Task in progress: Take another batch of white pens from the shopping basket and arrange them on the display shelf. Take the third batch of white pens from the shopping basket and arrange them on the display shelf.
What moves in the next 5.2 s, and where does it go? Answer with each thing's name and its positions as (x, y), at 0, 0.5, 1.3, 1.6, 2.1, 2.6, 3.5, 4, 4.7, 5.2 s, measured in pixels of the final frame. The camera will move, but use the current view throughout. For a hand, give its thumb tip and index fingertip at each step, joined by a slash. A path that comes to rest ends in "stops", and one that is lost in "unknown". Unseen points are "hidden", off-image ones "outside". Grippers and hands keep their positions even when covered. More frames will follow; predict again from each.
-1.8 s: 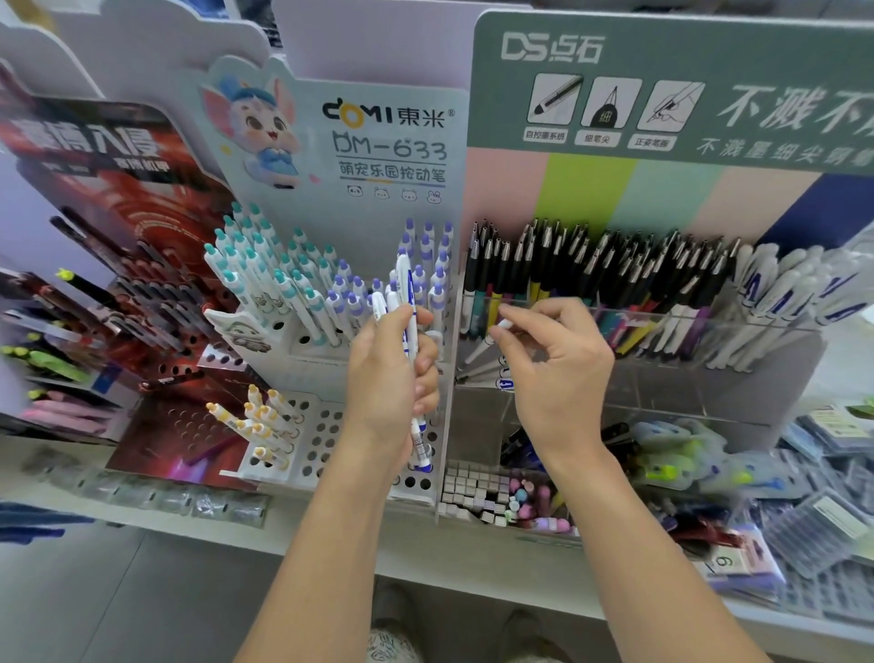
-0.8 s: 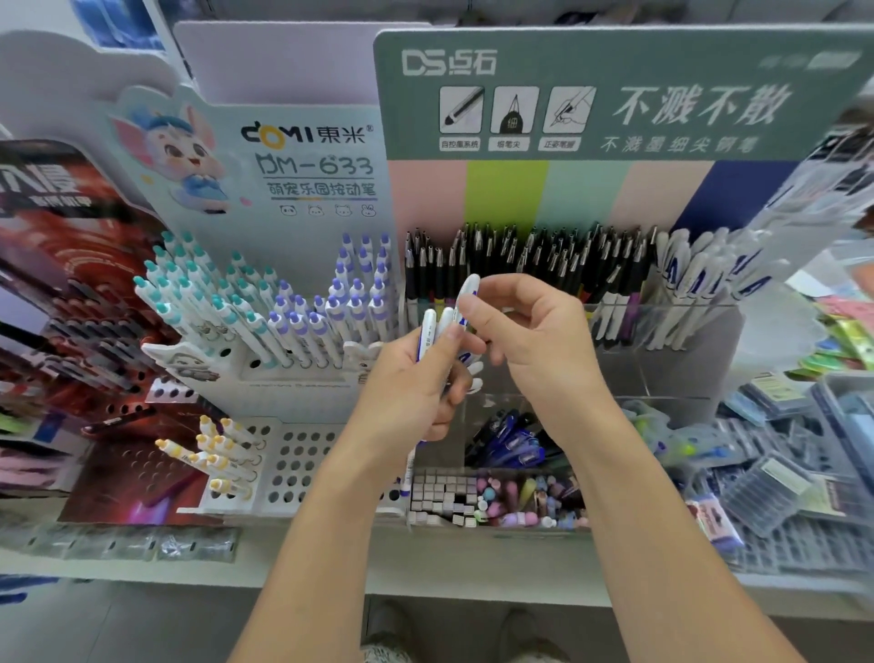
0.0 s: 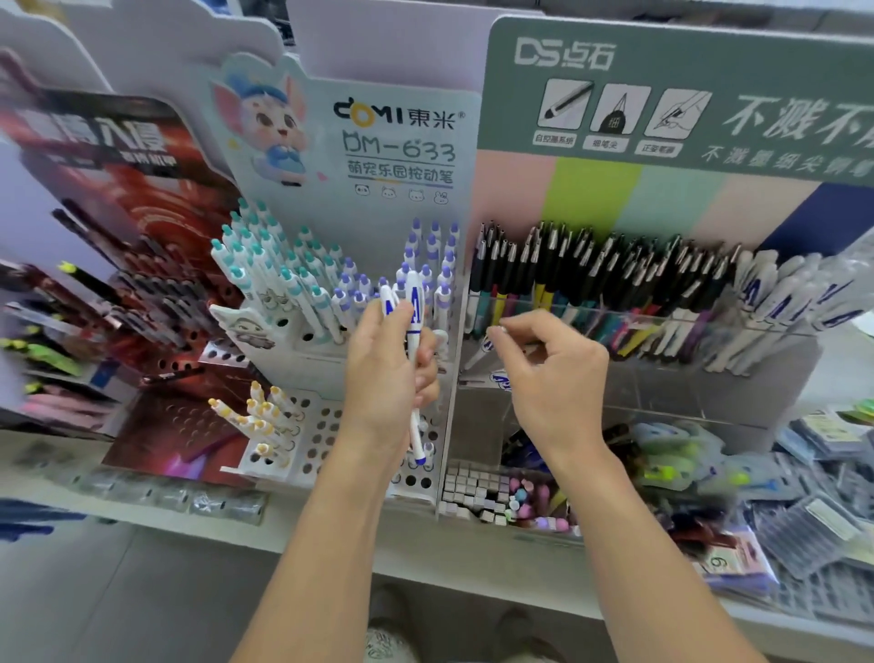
first bunch of white pens: (407, 344) (444, 344) (357, 310) (406, 338) hidden hidden hidden hidden hidden hidden
white pen with blue clip: hidden hidden (513, 326) (484, 363) hidden hidden hidden hidden hidden hidden
white pen with blue clip: hidden hidden hidden hidden (485, 331) (537, 321) (494, 356) hidden hidden hidden
left hand: (404, 306)/(395, 282) (458, 303)/(470, 322) (357, 284)/(397, 297) (402, 320)/(432, 306) (486, 329)/(494, 319) (453, 316)/(455, 320) (472, 322)/(481, 340) outside outside outside
right hand: (496, 327)/(496, 327) (518, 336)/(525, 319) (537, 304)/(532, 292) (503, 347)/(498, 326) (535, 297)/(520, 296) (589, 295)/(584, 293) (512, 346)/(526, 363) outside outside outside

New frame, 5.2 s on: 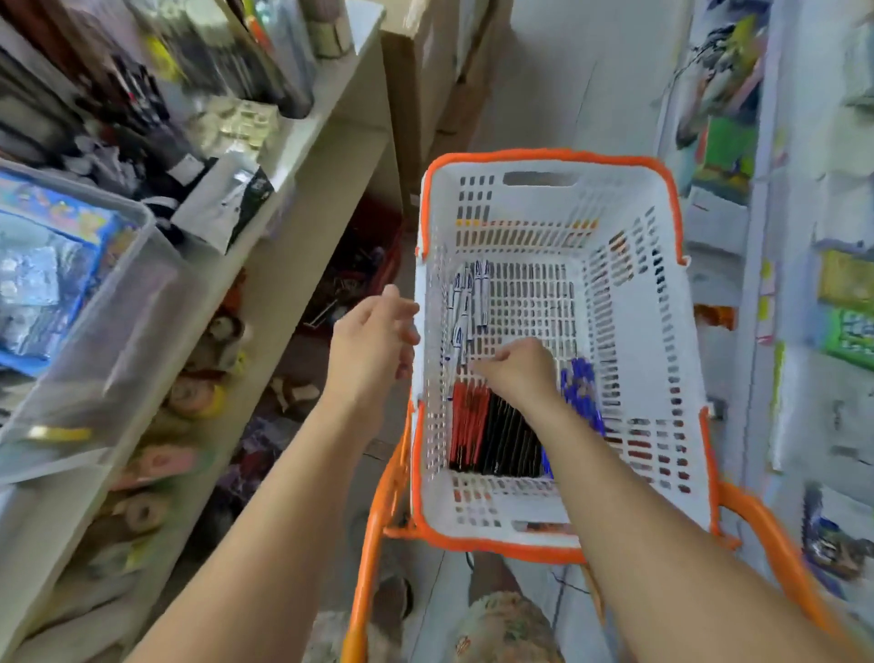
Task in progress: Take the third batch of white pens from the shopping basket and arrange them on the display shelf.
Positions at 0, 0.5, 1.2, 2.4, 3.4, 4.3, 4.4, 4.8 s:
second bunch of white pens: (467, 308) (467, 308) (468, 298) (524, 293) (500, 310) (516, 300) (499, 314) (123, 599)
left hand: (392, 287)/(415, 310) (411, 251)/(436, 271) (417, 274)/(445, 291) (475, 342)/(502, 354) (569, 321)/(531, 311) (545, 314)/(541, 307) (528, 337)/(515, 331) (202, 549)/(146, 587)
right hand: (471, 364)/(496, 382) (454, 358)/(467, 363) (444, 314)/(494, 292) (500, 303)/(508, 298) (499, 352)/(480, 318) (628, 209)/(556, 207) (541, 187)/(467, 224) outside

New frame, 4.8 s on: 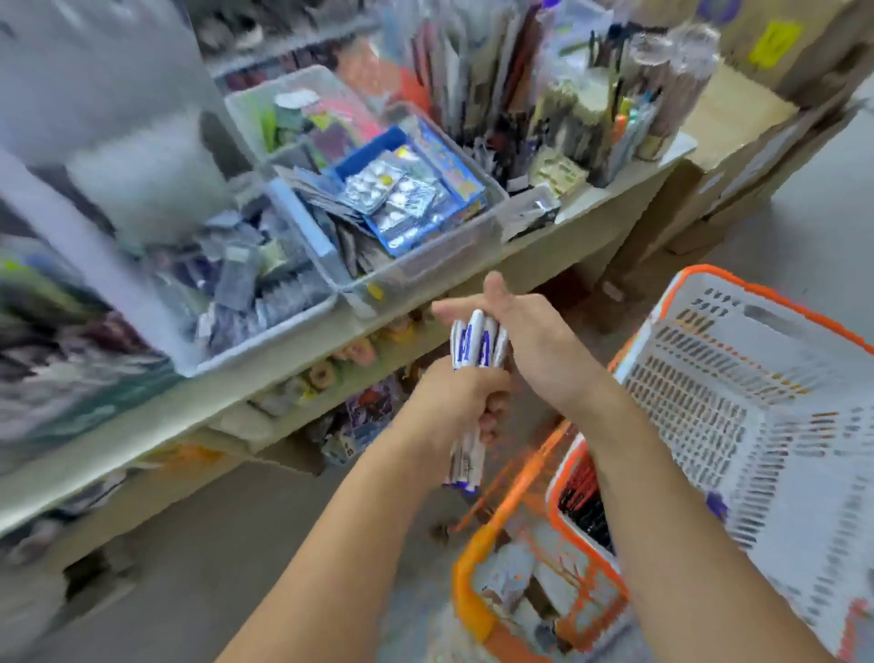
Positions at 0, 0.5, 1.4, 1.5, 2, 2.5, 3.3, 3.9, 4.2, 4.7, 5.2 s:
second bunch of white pens: (474, 383) outside outside outside outside outside outside outside outside outside outside
left hand: (512, 389)/(497, 383) outside outside outside outside outside outside outside outside outside outside
right hand: (486, 264)/(435, 304) outside outside outside outside outside outside outside outside outside outside

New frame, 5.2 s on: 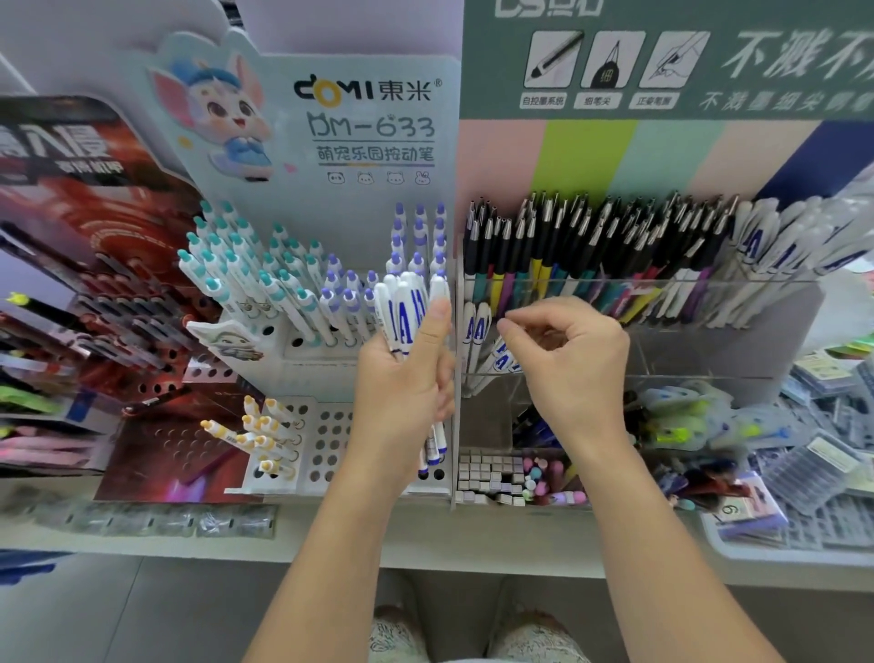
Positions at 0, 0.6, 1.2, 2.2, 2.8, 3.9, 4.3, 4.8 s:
second bunch of white pens: (412, 353) (428, 355) (443, 370) (438, 354) (417, 348) (488, 357) (428, 345) (436, 336)
white pen with blue clip: hidden hidden hidden hidden hidden (521, 329) (579, 297) (506, 337)
left hand: (442, 298)/(451, 337) (443, 304)/(463, 339) (473, 320)/(472, 349) (481, 311)/(496, 348) (449, 308)/(439, 360) (535, 319)/(548, 366) (460, 302)/(464, 349) (452, 292)/(471, 330)
right hand: (504, 322)/(505, 317) (497, 327)/(501, 356) (537, 329)/(529, 312) (544, 291)/(531, 296) (523, 324)/(520, 310) (529, 304)/(512, 324) (625, 258)/(611, 261) (524, 328)/(516, 323)

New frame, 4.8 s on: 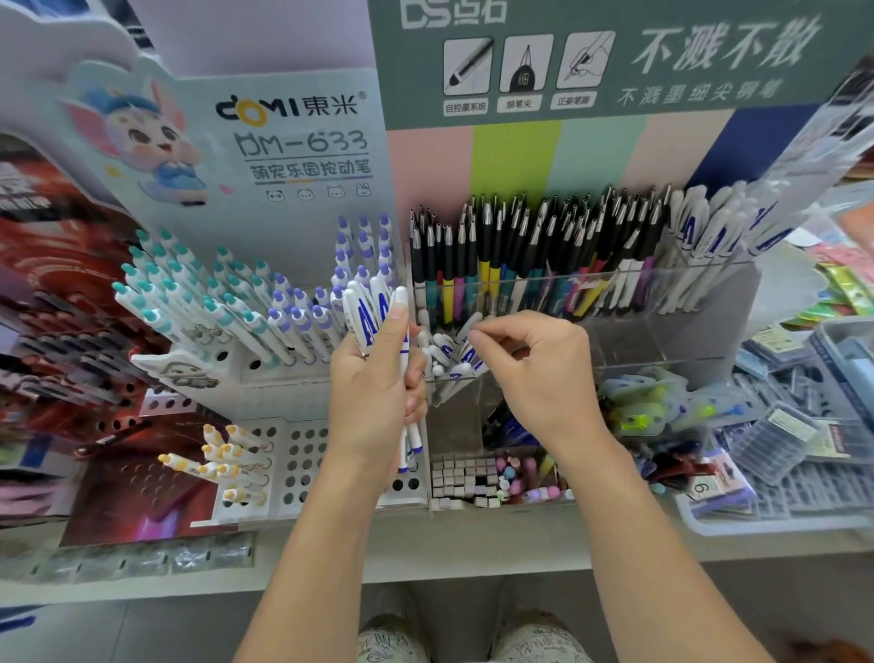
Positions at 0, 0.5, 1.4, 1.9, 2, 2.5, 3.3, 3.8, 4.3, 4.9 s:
second bunch of white pens: (385, 349) (421, 356) (380, 350) (409, 342) (373, 334) (383, 342) (440, 344) (363, 327) (389, 318) hidden
white pen with blue clip: hidden hidden hidden (460, 349) (490, 309) (461, 344) hidden hidden hidden hidden
white pen with blue clip: hidden hidden hidden hidden hidden hidden (454, 328) (521, 300) (459, 355) hidden
left hand: (397, 303)/(420, 339) (455, 315)/(474, 358) (396, 308)/(416, 332) (439, 309)/(461, 342) (399, 300)/(425, 333) (403, 317)/(426, 341) (465, 332)/(479, 363) (382, 302)/(409, 344) (389, 322)/(414, 320) (462, 360)/(465, 347)
right hand: (477, 331)/(469, 327) (466, 310)/(455, 319) (449, 325)/(443, 315) (490, 288)/(476, 287) (562, 248)/(545, 243) (472, 326)/(469, 316) (463, 313)/(454, 306) (563, 253)/(574, 252) (472, 338)/(473, 321) (509, 322)/(494, 314)

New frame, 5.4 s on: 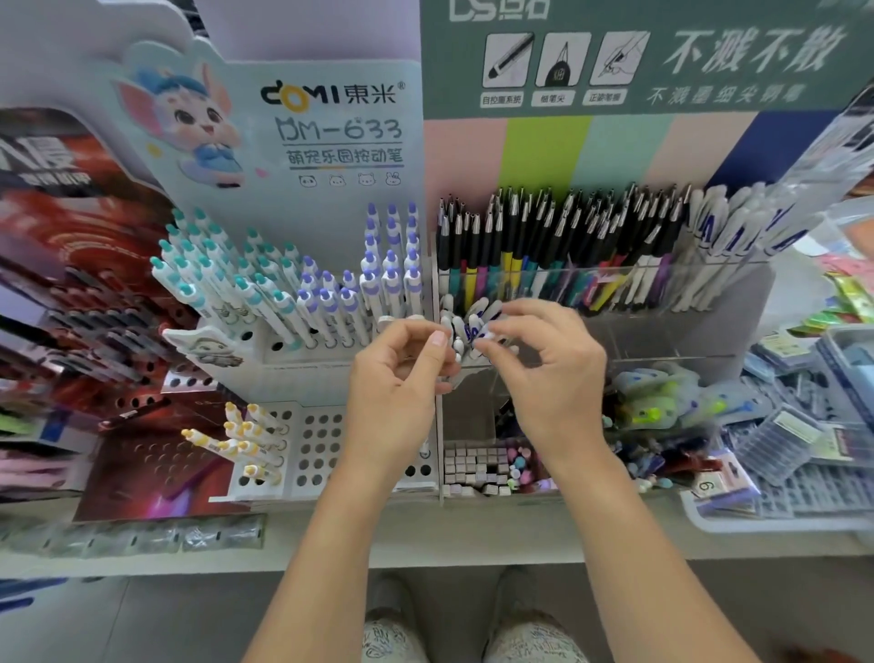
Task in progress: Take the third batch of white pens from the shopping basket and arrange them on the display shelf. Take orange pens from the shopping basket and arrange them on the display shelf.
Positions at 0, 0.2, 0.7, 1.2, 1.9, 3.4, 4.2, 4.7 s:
left hand: (437, 336)/(450, 335) (452, 342)/(469, 342) outside outside outside outside outside outside
right hand: (483, 340)/(488, 327) (492, 341)/(495, 319) outside outside outside outside outside outside

